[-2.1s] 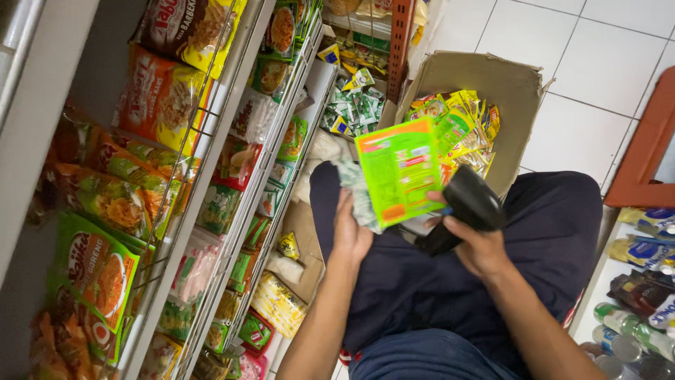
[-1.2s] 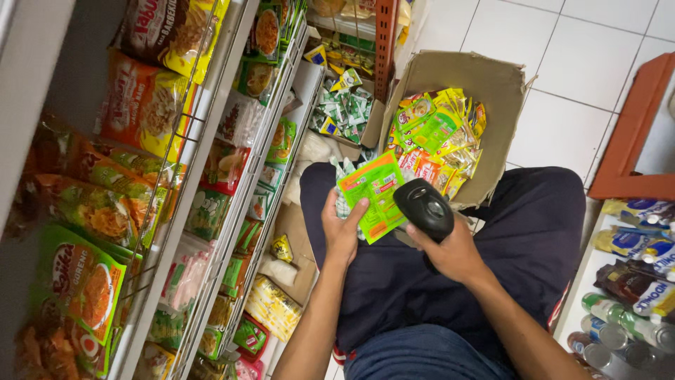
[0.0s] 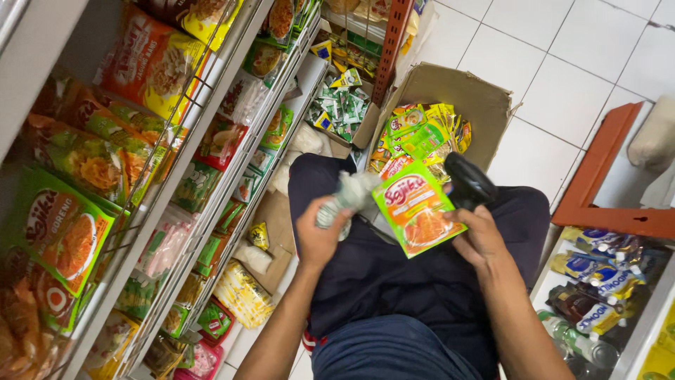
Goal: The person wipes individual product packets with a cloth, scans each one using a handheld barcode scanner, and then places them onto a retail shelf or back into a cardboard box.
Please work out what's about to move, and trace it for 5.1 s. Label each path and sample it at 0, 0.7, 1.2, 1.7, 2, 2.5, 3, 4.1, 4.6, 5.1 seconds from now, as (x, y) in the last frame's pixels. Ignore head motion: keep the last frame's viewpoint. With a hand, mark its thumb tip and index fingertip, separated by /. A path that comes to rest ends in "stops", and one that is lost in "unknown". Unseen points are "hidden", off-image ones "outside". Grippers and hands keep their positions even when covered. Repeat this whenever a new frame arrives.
black handheld barcode scanner: (468, 184) (392, 205) (234, 232) (106, 262) (69, 255) (53, 291) (129, 253) (403, 176) (407, 128) (405, 135)
green and white checked cloth: (346, 198) (283, 282) (197, 350) outside outside (92, 374) (126, 352) (374, 199) (380, 183) (379, 183)
green Sajiku nasi goreng packet: (418, 208) (326, 234) (178, 262) (62, 294) (40, 286) (27, 285) stops
left hand: (352, 212)/(341, 199) (298, 262)/(296, 244) (193, 341)/(164, 315) outside/(46, 375) outside (91, 363)/(49, 357) (111, 339)/(81, 331) (392, 177)/(388, 168) (389, 161)/(382, 143) (389, 161)/(383, 144)
right hand: (445, 216)/(443, 191) (366, 236)/(368, 206) (217, 272)/(214, 237) (86, 313)/(81, 271) (59, 307)/(55, 274) (46, 318)/(37, 291) (120, 289)/(117, 267) (403, 189)/(406, 181) (399, 137)/(402, 140) (397, 142)/(398, 143)

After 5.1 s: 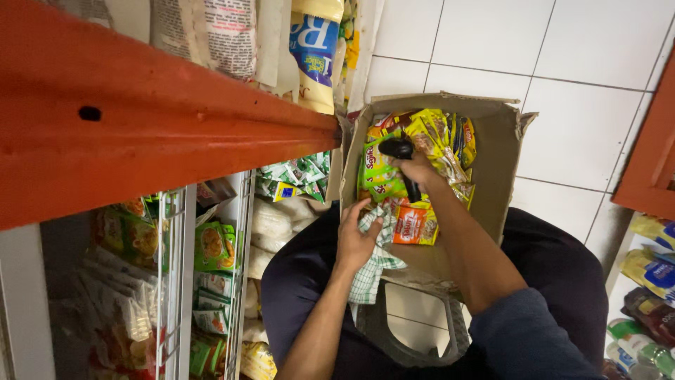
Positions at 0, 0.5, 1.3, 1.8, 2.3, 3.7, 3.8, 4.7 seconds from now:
black handheld barcode scanner: (398, 150) (397, 160) (393, 173) (407, 337) (472, 301) (465, 294) (456, 293) (492, 348)
green and white checked cloth: (372, 253) (373, 254) (372, 264) (365, 315) (381, 365) (392, 288) (406, 308) (394, 368)
bunch of green Sajiku seasoning packets: (381, 169) (383, 172) (375, 189) (387, 266) (394, 312) (423, 304) (428, 308) (427, 350)
left hand: (379, 221)/(367, 199) (382, 224)/(371, 204) (370, 212)/(382, 213) (374, 267)/(386, 252) (393, 328)/(393, 294) (393, 298)/(383, 290) (419, 324)/(411, 314) (383, 328)/(388, 304)
right hand: (390, 163)/(392, 160) (393, 173)/(401, 166) (390, 194)/(391, 178) (427, 342)/(410, 318) (450, 319)/(456, 298) (428, 313)/(438, 290) (429, 312)/(440, 289) (447, 364)/(462, 331)

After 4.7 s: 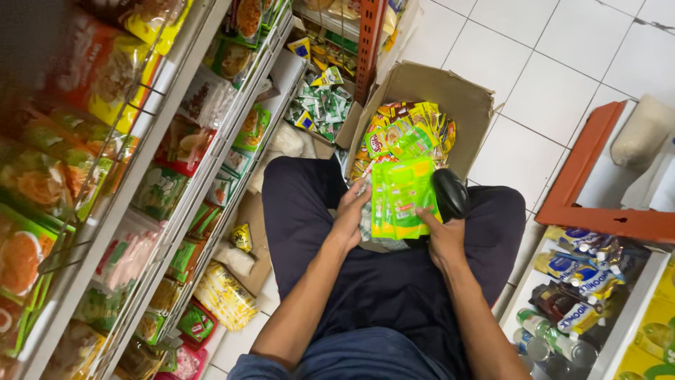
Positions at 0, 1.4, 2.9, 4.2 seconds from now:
black handheld barcode scanner: (450, 195) (376, 240) (446, 198) (421, 215)
green and white checked cloth: (371, 227) hidden hidden (361, 217)
bunch of green Sajiku seasoning packets: (403, 198) (344, 185) (386, 199) (388, 151)
left hand: (370, 188)/(376, 175) (328, 188)/(332, 182) (372, 198)/(376, 189) (373, 159)/(376, 156)
right hand: (416, 211)/(431, 187) (370, 260)/(372, 225) (420, 213)/(430, 197) (411, 237)/(417, 209)

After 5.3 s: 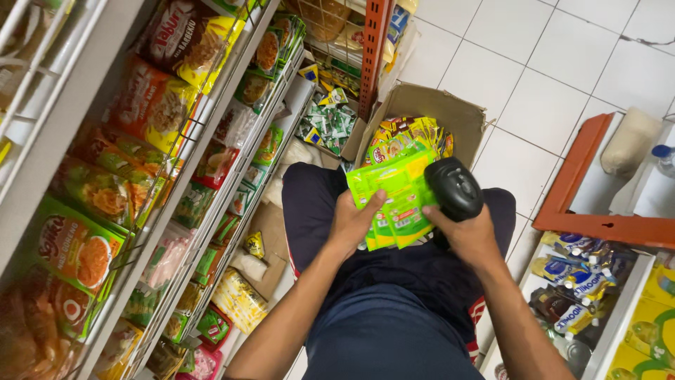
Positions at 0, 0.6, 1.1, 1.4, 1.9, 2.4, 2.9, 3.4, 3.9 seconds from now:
black handheld barcode scanner: (454, 189) (446, 182) (419, 189) (393, 213) (423, 188) (416, 170) (411, 178) (414, 175) (375, 207)
bunch of green Sajiku seasoning packets: (394, 198) (400, 210) (364, 149) (358, 141) (376, 163) (374, 181) (366, 188) (371, 197) (365, 166)
left hand: (383, 192)/(386, 188) (394, 208)/(394, 200) (352, 157)/(353, 153) (348, 155)/(351, 152) (364, 169)/(366, 164) (365, 180)/(369, 178) (343, 179)/(353, 181) (347, 184)/(353, 182) (356, 193)/(363, 187)
right hand: (426, 211)/(435, 194) (434, 206)/(439, 178) (402, 210)/(408, 193) (385, 233)/(388, 217) (404, 205)/(418, 180) (400, 188)/(408, 172) (390, 198)/(397, 180) (388, 202)/(396, 170) (372, 209)/(379, 186)

